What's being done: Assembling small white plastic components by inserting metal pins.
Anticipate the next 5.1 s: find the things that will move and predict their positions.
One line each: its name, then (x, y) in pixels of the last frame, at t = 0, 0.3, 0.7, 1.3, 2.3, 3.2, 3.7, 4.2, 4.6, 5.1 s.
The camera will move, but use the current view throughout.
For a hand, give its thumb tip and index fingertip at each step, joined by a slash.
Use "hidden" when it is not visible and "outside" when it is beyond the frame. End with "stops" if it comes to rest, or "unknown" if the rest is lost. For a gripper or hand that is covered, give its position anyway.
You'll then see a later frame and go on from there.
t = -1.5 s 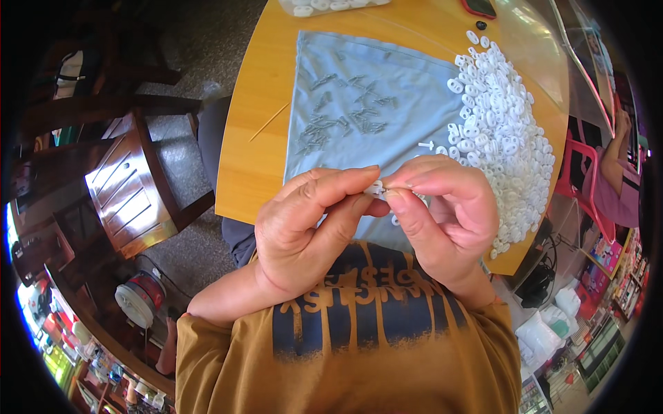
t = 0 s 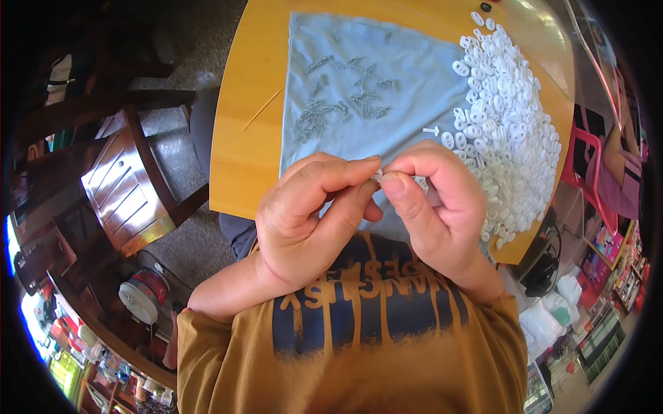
white plastic cord-lock plunger: (377, 176) (355, 163) (346, 160) (346, 167) (383, 181) (382, 176) (381, 177) (388, 183) stops
small metal spring: hidden (370, 165) (360, 161) (361, 170) (400, 186) (398, 180) (399, 181) hidden hidden hidden
left hand: (363, 189)/(374, 164) (348, 176)/(350, 149) (337, 172)/(340, 147) (339, 179)/(342, 151) (373, 196)/(382, 163) (373, 189)/(381, 157) (374, 191)/(381, 159) (379, 200)/(388, 164) (380, 205)/(392, 169) (380, 202)/(387, 165)
right hand: (384, 186)/(390, 179) (402, 175)/(410, 157) (418, 197)/(413, 183) (420, 197)/(420, 185) (424, 201)/(417, 162) (420, 198)/(416, 162) (418, 193)/(421, 163) (411, 194)/(415, 165) (415, 191)/(410, 159) (411, 197)/(404, 157)

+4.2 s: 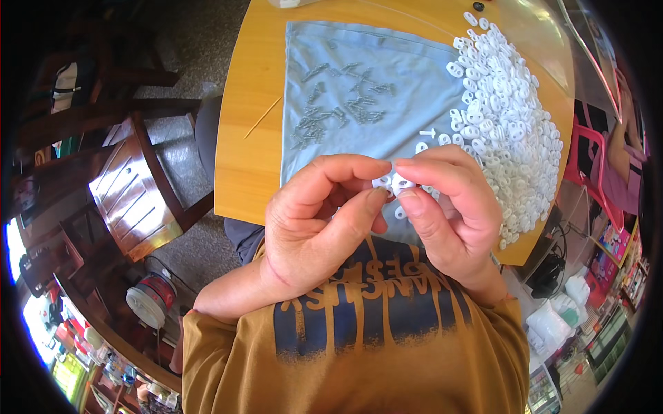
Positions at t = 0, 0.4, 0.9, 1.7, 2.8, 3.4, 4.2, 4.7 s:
white plastic cord-lock plunger: (382, 184) (387, 186) (385, 186) (392, 184) (397, 200) (397, 205) stops
white oval two-hole shell: (403, 184) (405, 181) (404, 184) (406, 175) (407, 188) (406, 192) (404, 199) (399, 201)
left hand: (374, 200)/(381, 165) (375, 205)/(386, 170) (375, 202)/(381, 167) (375, 202)/(385, 153) (382, 215)/(395, 160) (378, 222)/(390, 163) (383, 224)/(389, 179) (381, 222)/(385, 188)
right hand: (405, 194)/(406, 165) (409, 191)/(402, 159) (405, 197)/(395, 158) (407, 189)/(398, 142) (416, 204)/(401, 159) (398, 221)/(391, 161) (398, 227)/(392, 162) (398, 219)/(385, 169)

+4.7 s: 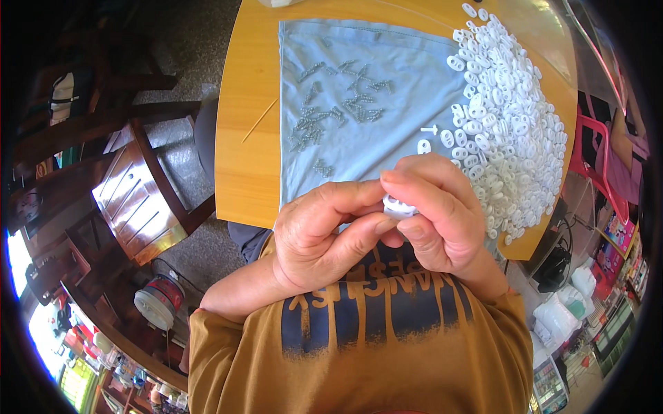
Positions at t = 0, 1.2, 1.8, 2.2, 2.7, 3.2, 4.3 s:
white plastic cord-lock plunger: (398, 212) (395, 209) (400, 200) (399, 199) (390, 182) hidden hidden
white oval two-hole shell: (400, 204) (397, 200) (402, 191) (401, 193) (392, 177) hidden hidden
left hand: (382, 225)/(385, 190) (374, 221)/(379, 179) (380, 214)/(383, 174) (381, 215)/(385, 182) (373, 183)/(380, 159) outside (417, 179)/(434, 169)
right hand: (399, 223)/(384, 172) (392, 218)/(389, 168) (400, 213)/(412, 173) (399, 209)/(410, 174) (392, 212)/(406, 170) (361, 297)/(361, 293) (363, 313)/(368, 298)

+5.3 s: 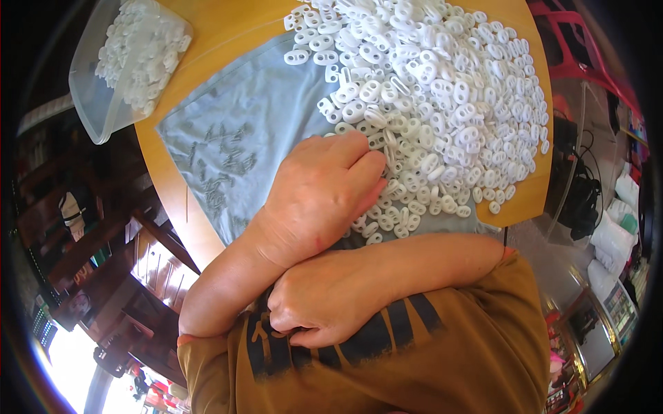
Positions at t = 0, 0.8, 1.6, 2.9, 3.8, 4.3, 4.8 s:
left hand: (370, 182)/(373, 164) (374, 192)/(373, 179) (261, 249)/(256, 239) (265, 246)/(256, 237) (263, 245)/(257, 237) (262, 243)/(258, 237) (203, 264)/(203, 245)
right hand: (302, 340)/(309, 325) (311, 347)/(311, 335) (294, 194)/(255, 167) (266, 189)/(245, 183) (249, 170)/(242, 172) (250, 175)/(239, 176) (229, 263)/(211, 247)

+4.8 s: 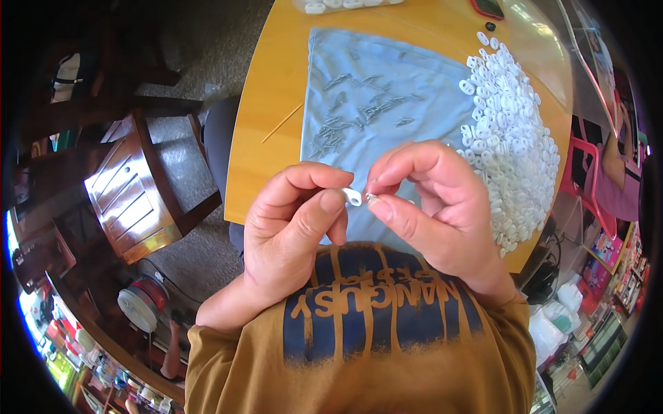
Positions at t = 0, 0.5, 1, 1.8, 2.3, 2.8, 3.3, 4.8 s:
white plastic cord-lock plunger: (352, 197) (365, 208) (366, 201) (368, 195) (367, 196) (368, 203) (368, 200) (323, 194)
small metal spring: (370, 198) (377, 207) (379, 210) (376, 206) (377, 202) (376, 210) (378, 205) (335, 198)
left hand: (330, 196)/(341, 174) (353, 215)/(355, 198) (353, 209)/(351, 194) (356, 203)/(354, 191) (355, 205)/(352, 189) (358, 210)/(355, 199) (355, 211)/(355, 195) (319, 204)/(315, 185)
right hand: (378, 208)/(382, 181) (387, 215)/(388, 189) (389, 212)/(397, 193) (388, 208)/(390, 198) (389, 204)/(392, 194) (384, 213)/(389, 204) (383, 208)/(392, 194) (416, 184)/(426, 169)

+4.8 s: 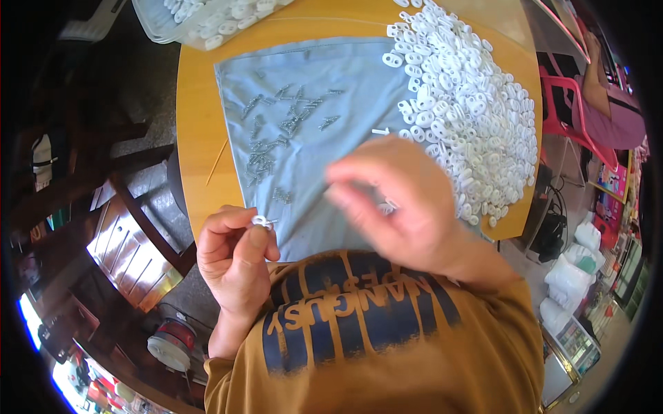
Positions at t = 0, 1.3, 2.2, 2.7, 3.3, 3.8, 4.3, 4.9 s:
white plastic cord-lock plunger: (260, 221) (276, 219) (303, 214) (305, 214) (307, 211) (306, 209) (319, 219) (334, 231)
small metal spring: (272, 221) (291, 219) (320, 213) (321, 212) hidden hidden hidden hidden
white oval two-hole shell: hidden hidden (339, 203) (337, 206) (324, 206) (317, 207) (320, 204) (335, 219)
left hand: (260, 231)/(249, 215) (271, 228)/(263, 208) (300, 226)/(293, 194) (303, 226)/(297, 198) (308, 223)/(299, 199) (307, 228)/(295, 193) (309, 235)/(298, 175) (328, 244)/(316, 196)
right hand: (343, 188)/(343, 171) (385, 168)/(381, 158) (352, 191)/(334, 199) (346, 201)/(335, 202) (335, 212)/(329, 196) (338, 205)/(317, 190) (329, 231)/(304, 186) (337, 240)/(308, 204)

